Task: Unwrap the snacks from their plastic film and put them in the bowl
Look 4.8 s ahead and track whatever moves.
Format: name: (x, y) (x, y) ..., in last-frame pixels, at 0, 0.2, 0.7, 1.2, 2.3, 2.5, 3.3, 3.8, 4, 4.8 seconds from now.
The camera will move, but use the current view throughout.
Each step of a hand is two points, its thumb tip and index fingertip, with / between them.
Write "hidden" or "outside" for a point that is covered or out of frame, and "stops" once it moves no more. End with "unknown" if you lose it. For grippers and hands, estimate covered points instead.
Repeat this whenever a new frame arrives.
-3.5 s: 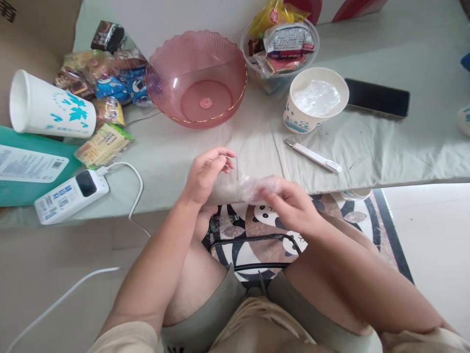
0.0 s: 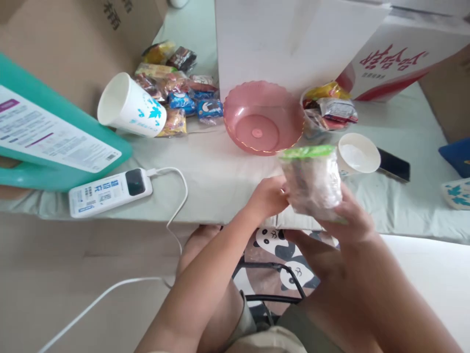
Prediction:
large clear plastic film: (312, 183) (321, 190) (318, 188) (319, 191) (314, 183) (317, 184) (310, 181) (313, 189) (311, 187) (309, 182)
green-edged cracker packet: (310, 179) (317, 189) (313, 187) (313, 191) (306, 179) (310, 180) (301, 184) (306, 192) (311, 195) (304, 190)
white utility knife: (347, 197) (347, 197) (347, 197) (347, 197) (342, 193) (342, 192) (360, 198) (397, 201) stops
left hand: (299, 184)/(298, 192) (300, 169)/(306, 177) (298, 187)/(293, 168) (296, 189)/(299, 183) (302, 198)/(303, 179) (303, 199)/(304, 187) (298, 188)/(285, 175) (283, 178)/(280, 183) (260, 176)/(259, 180) (280, 178)/(279, 166)
right hand: (312, 197)/(294, 175) (331, 195)/(310, 190) (322, 199)/(320, 179) (315, 195)/(316, 186) (324, 198)/(313, 197) (321, 194)/(321, 196) (339, 197)/(336, 194) (325, 201)/(314, 186) (344, 198)/(338, 199) (331, 195)/(320, 182)

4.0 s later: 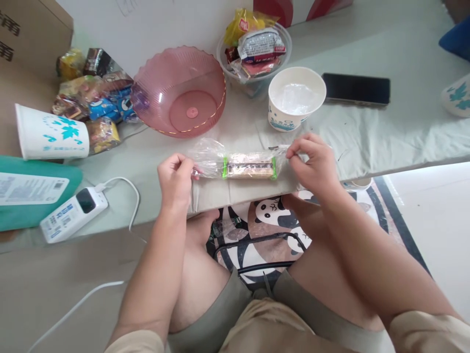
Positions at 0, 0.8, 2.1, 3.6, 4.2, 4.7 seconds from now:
large clear plastic film: (235, 160) (240, 154) (243, 149) (224, 158) (223, 167) (232, 165)
green-edged cracker packet: (250, 167) (247, 162) (248, 159) (246, 153) (257, 136) (300, 102)
green-edged cracker packet: hidden hidden hidden (244, 160) (281, 145) (322, 132)
left hand: (193, 163)/(190, 168) (218, 157)/(215, 145) (198, 165)/(190, 163) (206, 156)/(218, 150) (194, 161)/(192, 167) (185, 163)/(186, 166)
right hand: (291, 157)/(284, 160) (276, 159)/(264, 148) (296, 149)/(290, 141) (252, 169)/(244, 142) (261, 144)/(260, 131) (321, 109)/(311, 100)

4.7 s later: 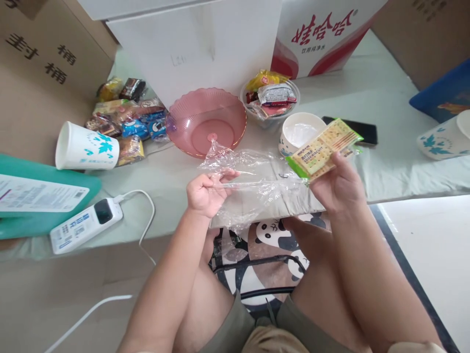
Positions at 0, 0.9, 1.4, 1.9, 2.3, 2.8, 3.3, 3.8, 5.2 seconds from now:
large clear plastic film: (253, 186) (269, 181) (274, 181) (265, 183) (260, 181) (263, 181) (263, 177) (270, 177) (268, 181)
green-edged cracker packet: (323, 149) (316, 53) (292, 62) (292, 62) (292, 62) (292, 62) (292, 62) (295, 53) hidden
green-edged cracker packet: (330, 165) (329, 52) (320, 66) (248, 72) (245, 82) (249, 84) (243, 87) (243, 87) (252, 92)
left hand: (213, 182)/(214, 185) (230, 181)/(232, 183) (233, 182)/(228, 187) (233, 179)/(230, 186) (230, 182)/(228, 187) (235, 180)/(236, 181) (232, 181)/(228, 188) (237, 182)/(230, 188) (237, 176)/(237, 181)
right hand: (332, 149)/(323, 141) (306, 66)/(321, 41) (307, 57)/(314, 47) (242, 72)/(242, 52) (243, 83)/(243, 64) (248, 100)/(251, 79) (301, 60)/(326, 36) (294, 72)/(299, 52) (254, 77)/(252, 75)

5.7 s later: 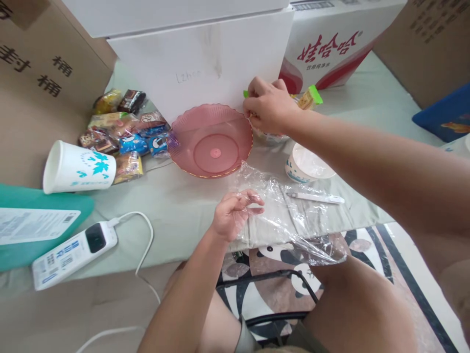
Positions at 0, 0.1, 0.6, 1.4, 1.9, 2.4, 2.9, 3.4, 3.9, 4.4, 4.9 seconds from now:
large clear plastic film: (285, 211) (282, 212) (268, 208) (248, 213) (263, 219) (291, 216) (292, 216) (275, 212) (281, 211) (299, 288) (292, 254)
left hand: (247, 203)/(242, 212) (247, 204)/(240, 214) (240, 205)/(239, 207) (210, 205)/(206, 209) (217, 211)/(214, 211) (249, 249)/(270, 230) (236, 208)/(236, 216) (231, 196)/(226, 192) (281, 243)/(284, 222) (272, 241)/(279, 235) (269, 225)/(269, 218)
right hand: (254, 117)/(248, 117) (251, 118)/(245, 120) (287, 255)/(280, 235) (300, 243)/(273, 234) (315, 238)/(307, 252) (344, 204)/(337, 217) (336, 197)/(330, 211) (321, 206)/(331, 187) (294, 246)/(284, 226) (306, 245)/(300, 227) (311, 223)/(307, 215)

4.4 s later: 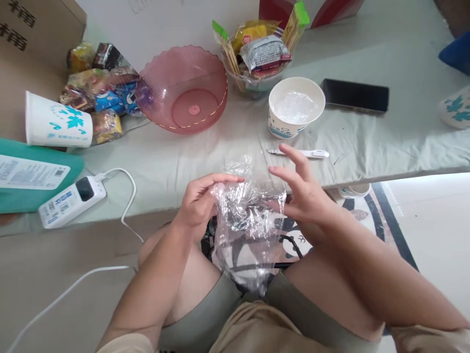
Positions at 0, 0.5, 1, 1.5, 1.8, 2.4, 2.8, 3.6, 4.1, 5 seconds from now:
large clear plastic film: (248, 224) (252, 199) (253, 174) (252, 179) (257, 160) (254, 173) (309, 84) (293, 94) (314, 85) (450, 30)
green-edged cracker packet: (295, 25) (295, 25) (295, 25) (295, 25) (295, 25) (295, 25) (295, 25) (295, 25) (295, 25) (347, 20)
green-edged cracker packet: (225, 47) (225, 47) (225, 47) (225, 47) (225, 47) (225, 47) (225, 47) (225, 47) (225, 47) (274, 29)
clear plastic bowl of snacks: (258, 62) (258, 62) (258, 62) (258, 62) (258, 62) (258, 62) (258, 62) (258, 62) (257, 55) (302, 45)
leaf-print paper cup holding film: (295, 107) (295, 107) (295, 107) (295, 107) (295, 107) (295, 107) (295, 107) (295, 107) (312, 93) (440, 35)
left hand: (227, 183)/(240, 182) (232, 174)/(240, 172) (242, 180)/(245, 177) (228, 168)/(228, 175) (216, 162)/(211, 159) (252, 175)/(249, 169) (239, 158)/(238, 156) (243, 156)/(242, 152) (258, 97)/(248, 72) (293, 76)/(287, 78)
right hand: (272, 194)/(263, 174) (278, 173)/(274, 164) (265, 174)/(267, 175) (277, 168)/(268, 175) (269, 173)/(276, 175) (257, 182)/(262, 163) (317, 92)/(318, 92) (286, 134)/(286, 111) (302, 114)/(296, 120) (399, 81)/(386, 86)

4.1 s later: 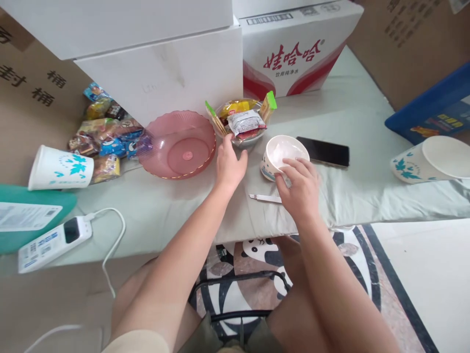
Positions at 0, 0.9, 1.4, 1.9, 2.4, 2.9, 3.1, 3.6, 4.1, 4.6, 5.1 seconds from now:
large clear plastic film: (285, 153) (370, 136) (370, 66) (365, 41) hidden hidden hidden hidden hidden hidden hidden
green-edged cracker packet: (267, 106) (310, 105) (345, 96) (382, 77) (386, 34) (386, 34) (386, 34) (386, 34) hidden hidden hidden
green-edged cracker packet: (215, 119) (255, 107) (291, 87) (324, 78) (354, 58) (354, 58) (354, 58) (354, 58) hidden hidden hidden
clear plastic bowl of snacks: (242, 124) (279, 116) (313, 101) (347, 92) (362, 60) (362, 60) (362, 60) (362, 60) hidden hidden hidden
leaf-print paper cup holding film: (285, 158) (364, 138) (361, 76) (355, 28) (355, 28) (355, 28) (355, 28) hidden hidden hidden hidden
empty leaf-print paper bowl: (433, 161) (433, 161) (433, 161) (433, 161) (433, 161) (433, 161) (434, 157) (257, 167) (249, 171) stops
tall leaf-print paper cup: (61, 169) (61, 169) (61, 169) (61, 169) (61, 169) (61, 169) (61, 169) (61, 169) (60, 172) (26, 184) (26, 184)
film-wrapped blue snack pack: (121, 146) (121, 146) (121, 146) (121, 146) (121, 146) (121, 146) (121, 146) (121, 146) (121, 146) (137, 150) (97, 141)
left hand: (244, 152)/(235, 135) (273, 137)/(268, 138) (298, 119)/(293, 120) (341, 110)/(338, 107) (325, 114)/(333, 107) (314, 132)/(314, 122) (284, 167)/(279, 161) (194, 201)/(195, 197) (70, 180)/(33, 172) (140, 163)/(130, 147) (84, 143)/(83, 139)
right hand: (277, 173)/(274, 176) (346, 160)/(339, 161) (357, 93)/(353, 91) (386, 74)/(372, 94) (347, 101)/(344, 103) (448, 169)/(443, 163) (430, 172)/(430, 182) (257, 187)/(250, 185) (201, 214)/(190, 210) (197, 212)/(188, 208) (202, 211)/(193, 205)

